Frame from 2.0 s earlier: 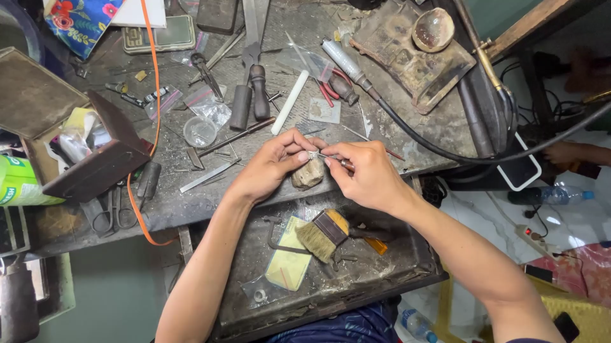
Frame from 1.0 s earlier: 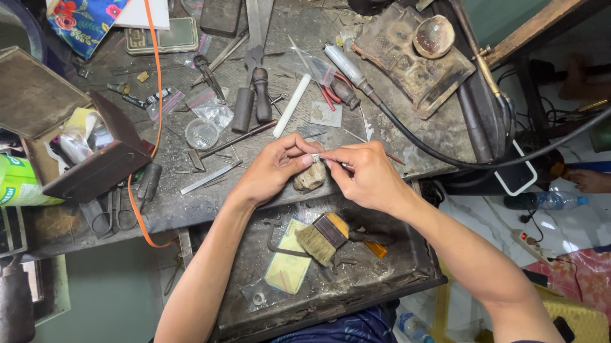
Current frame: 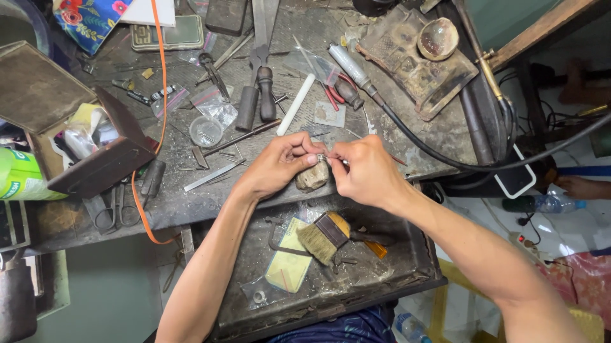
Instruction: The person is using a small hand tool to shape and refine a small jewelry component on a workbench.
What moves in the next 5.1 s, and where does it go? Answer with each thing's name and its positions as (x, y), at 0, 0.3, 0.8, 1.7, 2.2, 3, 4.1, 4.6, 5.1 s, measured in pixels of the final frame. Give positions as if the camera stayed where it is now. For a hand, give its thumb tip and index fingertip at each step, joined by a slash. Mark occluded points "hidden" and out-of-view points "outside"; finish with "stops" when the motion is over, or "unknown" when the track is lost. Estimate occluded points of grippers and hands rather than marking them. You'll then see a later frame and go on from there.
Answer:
small wooden-handled metal hand tool: (341, 161) (341, 158) (342, 158) hidden hidden (341, 157) hidden (353, 158) (351, 166)
right hand: (334, 159)/(336, 166) (331, 159)/(336, 164) (330, 160)/(336, 168) (333, 162)/(338, 171) (335, 163)/(340, 175) (330, 156)/(338, 164) (331, 157)/(335, 165) (343, 157)/(336, 144) (342, 167)/(334, 158)

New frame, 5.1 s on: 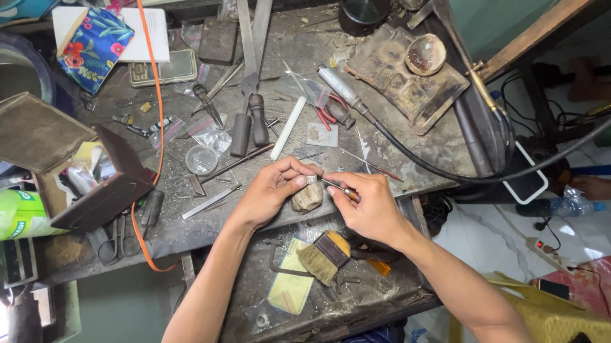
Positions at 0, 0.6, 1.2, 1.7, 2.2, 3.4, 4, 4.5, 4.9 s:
small wooden-handled metal hand tool: (342, 189) (340, 191) (340, 188) (338, 186) (321, 181) (334, 181) (323, 180) (336, 179) (337, 182)
right hand: (333, 190)/(324, 182) (328, 185)/(316, 184) (329, 184)/(317, 183) (328, 184)/(317, 187) (327, 185)/(334, 197) (325, 189)/(334, 197) (325, 184)/(336, 192) (325, 180)/(330, 186) (325, 183)/(326, 190)

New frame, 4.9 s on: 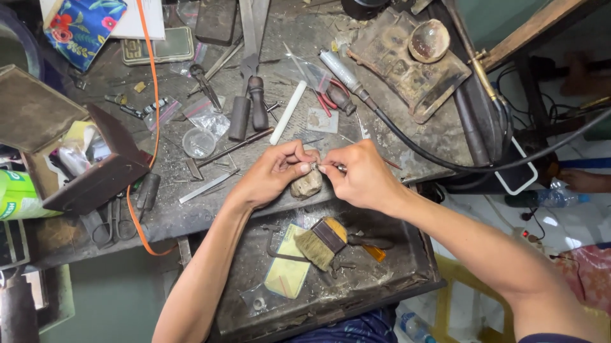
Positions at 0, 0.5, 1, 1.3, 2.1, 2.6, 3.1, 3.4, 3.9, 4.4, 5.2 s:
small wooden-handled metal hand tool: (338, 168) (340, 172) (341, 172) (340, 172) (321, 166) (335, 167) (333, 165) (336, 162) (336, 163) (334, 162) (344, 165)
right hand: (325, 168)/(327, 175) (329, 168)/(322, 170) (328, 168)/(321, 168) (328, 168)/(319, 171) (330, 165)/(340, 176) (325, 167)/(333, 175) (325, 169)/(333, 180) (323, 166)/(332, 172) (328, 171)/(335, 178) (323, 168)/(331, 176) (333, 158)/(318, 149)

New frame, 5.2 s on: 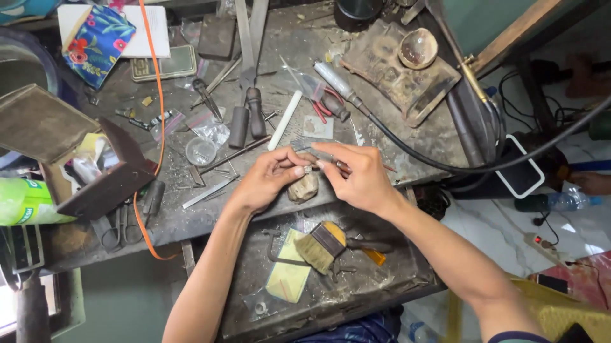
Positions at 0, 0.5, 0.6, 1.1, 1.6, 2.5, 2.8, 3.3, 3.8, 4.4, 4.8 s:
small wooden-handled metal hand tool: (336, 167) (333, 182) (333, 183) (333, 189) (333, 190) (332, 192) (341, 186) (335, 180) (332, 175) (332, 174) (317, 171)
right hand: (325, 160)/(310, 153) (325, 170)/(315, 172) (324, 170)/(315, 172) (324, 177)/(315, 168) (327, 178)/(313, 171) (327, 182)/(312, 174) (329, 176)/(320, 167) (326, 175)/(314, 172) (323, 173)/(315, 174) (323, 173)/(318, 176) (323, 174)/(327, 181)

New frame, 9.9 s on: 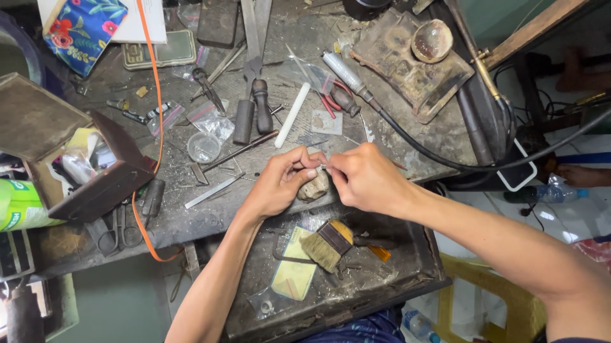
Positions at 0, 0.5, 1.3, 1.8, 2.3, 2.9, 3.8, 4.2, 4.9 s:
small wooden-handled metal hand tool: (327, 168) (327, 168) (339, 170) hidden hidden (338, 172) (336, 171) (331, 169) (341, 169)

